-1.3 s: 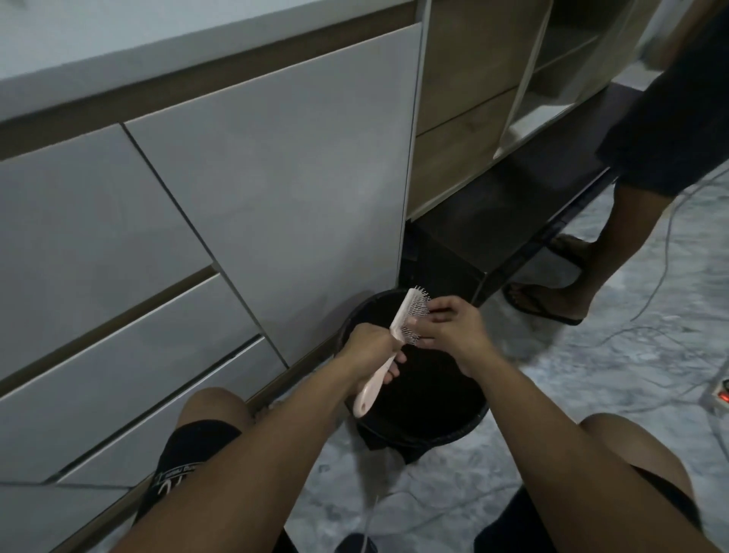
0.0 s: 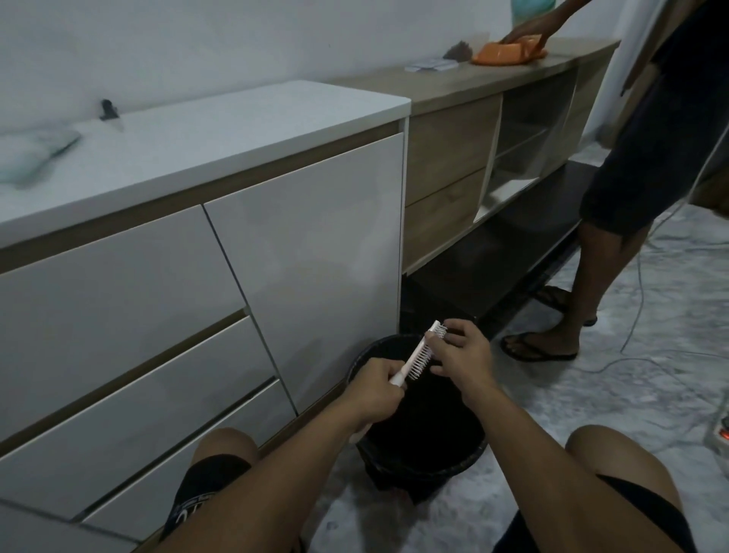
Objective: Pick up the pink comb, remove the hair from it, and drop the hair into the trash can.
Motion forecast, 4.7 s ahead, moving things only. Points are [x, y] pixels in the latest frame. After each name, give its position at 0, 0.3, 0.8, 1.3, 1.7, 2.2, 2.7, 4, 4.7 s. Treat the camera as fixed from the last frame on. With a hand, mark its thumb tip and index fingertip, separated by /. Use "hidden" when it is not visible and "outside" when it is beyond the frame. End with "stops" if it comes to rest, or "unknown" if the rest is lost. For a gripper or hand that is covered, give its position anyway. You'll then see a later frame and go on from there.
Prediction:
pink comb: [401, 376] [397, 377] [390, 375] [387, 388] [383, 379] [378, 382] [388, 373] [372, 374] [321, 221]
left hand: [399, 390]/[418, 377] [395, 392]/[415, 376] [388, 389]/[399, 377] [397, 393]/[385, 381] [380, 378]/[385, 388] [374, 386]/[379, 392] [388, 389]/[391, 376] [375, 389]/[376, 382] [310, 266]/[297, 243]
right hand: [427, 333]/[442, 323] [430, 327]/[435, 324] [426, 326]/[426, 334] [414, 337]/[414, 336] [398, 365]/[408, 331] [424, 329]/[416, 336] [393, 357]/[422, 319] [438, 321]/[437, 339] [333, 184]/[366, 170]

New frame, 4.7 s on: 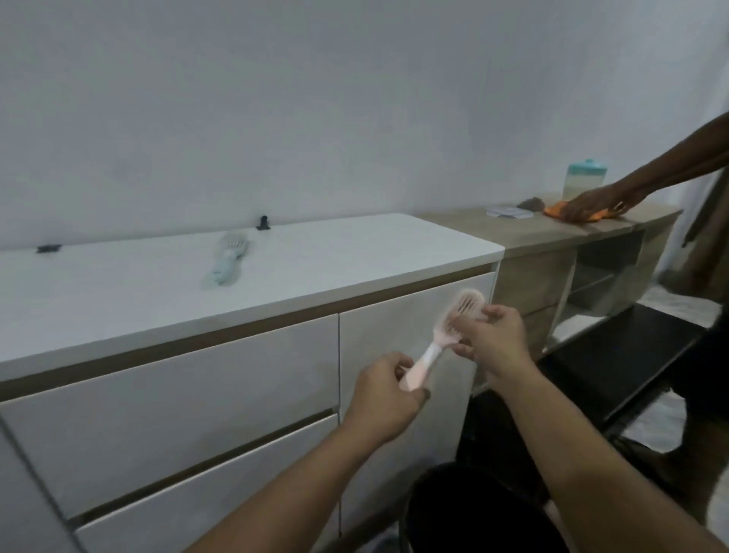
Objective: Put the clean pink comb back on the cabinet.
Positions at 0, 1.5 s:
pink comb: [437, 345] [295, 249]
left hand: [428, 386]/[415, 361] [311, 265]/[281, 252]
right hand: [452, 316]/[478, 308] [315, 250]/[320, 235]

